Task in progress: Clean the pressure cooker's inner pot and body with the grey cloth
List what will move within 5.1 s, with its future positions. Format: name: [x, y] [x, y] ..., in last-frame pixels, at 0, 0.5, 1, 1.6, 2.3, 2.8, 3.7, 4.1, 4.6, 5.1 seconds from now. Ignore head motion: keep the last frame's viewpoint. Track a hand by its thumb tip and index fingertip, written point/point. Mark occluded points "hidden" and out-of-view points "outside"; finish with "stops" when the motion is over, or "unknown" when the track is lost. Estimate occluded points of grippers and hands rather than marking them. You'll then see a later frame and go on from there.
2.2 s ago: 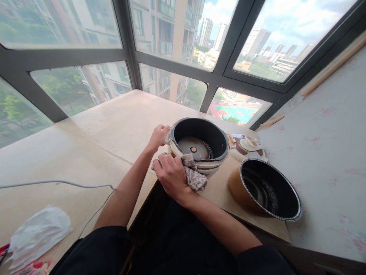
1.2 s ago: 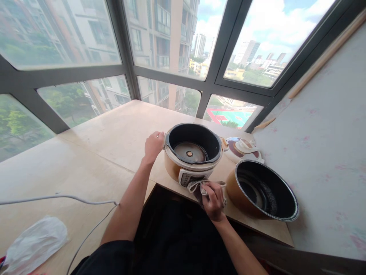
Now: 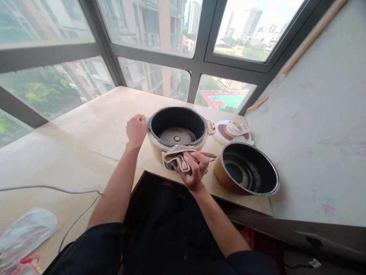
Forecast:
grey patterned cloth: [181, 158] [197, 160] [204, 154] [212, 140] [215, 123] [181, 103] [190, 117] [196, 124] [189, 133] [172, 134]
pressure cooker body: [178, 137] [178, 138] [178, 138] [176, 138] [174, 137] [161, 120] [175, 139] stops
left hand: [143, 117]/[146, 121] [144, 117]/[147, 122] [143, 119]/[145, 118] [142, 119]/[143, 117] [141, 118]/[144, 117] [198, 110]/[188, 92] [193, 115]/[186, 110] [199, 126]/[199, 119] [174, 137]/[181, 137] [161, 126]/[172, 130]
right hand: [180, 162]/[184, 159] [203, 157]/[207, 153] [214, 144]/[218, 143] [226, 130]/[232, 129] [231, 102]/[235, 103] [190, 79]/[189, 80] [206, 117]/[201, 121] stops

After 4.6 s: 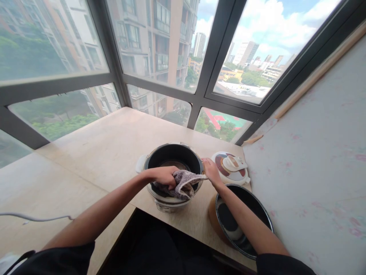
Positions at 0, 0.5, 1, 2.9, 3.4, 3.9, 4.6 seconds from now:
grey patterned cloth: [185, 183] [169, 178] [170, 150] [186, 145] [181, 146] [183, 157] [189, 175]
left hand: [170, 188]/[177, 186] [159, 169]/[169, 172] [164, 152]/[171, 145] [188, 145]/[188, 141] [176, 150]/[177, 141] [180, 161]/[179, 154] [186, 180]/[192, 177]

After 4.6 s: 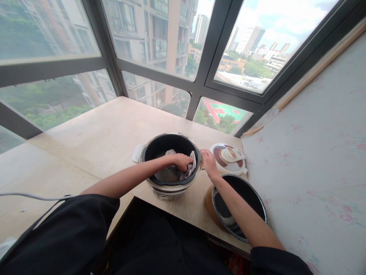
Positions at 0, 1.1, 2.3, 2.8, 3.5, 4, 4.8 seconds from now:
grey patterned cloth: [186, 165] [165, 165] [181, 166] [182, 162] [176, 165] [162, 170] [168, 163]
left hand: [183, 170]/[189, 167] [159, 161]/[163, 168] [171, 166]/[180, 163] [175, 165]/[182, 158] [173, 175]/[184, 180] [156, 172]/[165, 176] [168, 160]/[169, 164]

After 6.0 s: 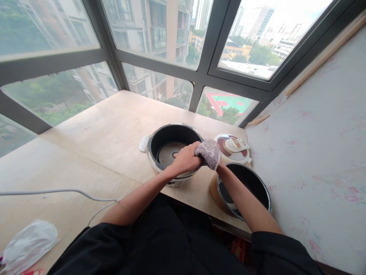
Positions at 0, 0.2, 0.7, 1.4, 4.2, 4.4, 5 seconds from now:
grey patterned cloth: [208, 154] [198, 164] [166, 157] [168, 124] [148, 126] [143, 129] [165, 170]
pressure cooker body: [175, 153] [176, 154] [177, 155] [176, 156] [178, 146] stops
left hand: [199, 157]/[202, 153] [191, 165]/[194, 164] [162, 157]/[166, 150] [163, 129]/[161, 119] [151, 129]/[152, 128] [145, 130]/[143, 127] [169, 174]/[168, 167]

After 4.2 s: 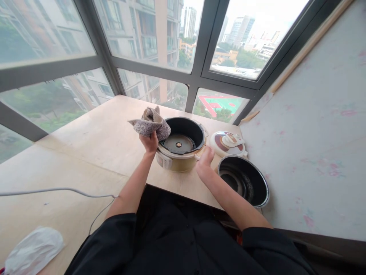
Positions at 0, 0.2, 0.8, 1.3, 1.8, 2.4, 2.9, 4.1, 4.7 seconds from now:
grey patterned cloth: [150, 125] [146, 128] [169, 166] [189, 169] [183, 171] [182, 175] [200, 170] [195, 195] [195, 195]
left hand: [153, 128]/[153, 128] [148, 129]/[146, 126] [173, 169]/[171, 163] [194, 175]/[193, 170] [187, 177]/[182, 170] [181, 174]/[180, 170] [201, 167]/[202, 164] [190, 185]/[185, 179] [181, 178]/[178, 184]

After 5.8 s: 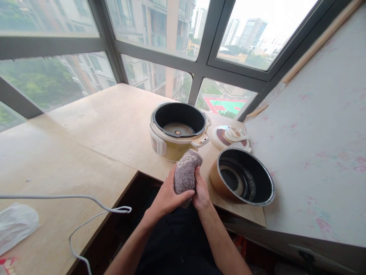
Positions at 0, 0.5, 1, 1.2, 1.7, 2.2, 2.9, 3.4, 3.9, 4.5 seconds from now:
grey patterned cloth: [186, 174] [180, 179] [196, 170] [201, 167] [170, 157] [196, 165] [199, 158] [204, 150] [205, 141] [191, 164]
pressure cooker body: [179, 130] [179, 130] [179, 130] [179, 130] [180, 131] [179, 129] [176, 131] [175, 136] [171, 138] [170, 138]
left hand: [192, 192]/[179, 164] [179, 187]/[181, 175] [193, 185]/[180, 161] [186, 164]/[185, 143] [186, 126]/[185, 132] [215, 143]/[202, 131] [201, 146]/[200, 134] [181, 155]/[186, 144] [169, 161]/[172, 145] [173, 149]/[143, 136]
right hand: [197, 166]/[188, 166] [193, 176]/[190, 168] [193, 173]/[196, 166] [196, 168]/[207, 159] [167, 164]/[170, 152] [194, 158]/[204, 154] [196, 155]/[204, 152] [204, 150]/[211, 146] [201, 144]/[207, 140] [184, 166]/[197, 163]

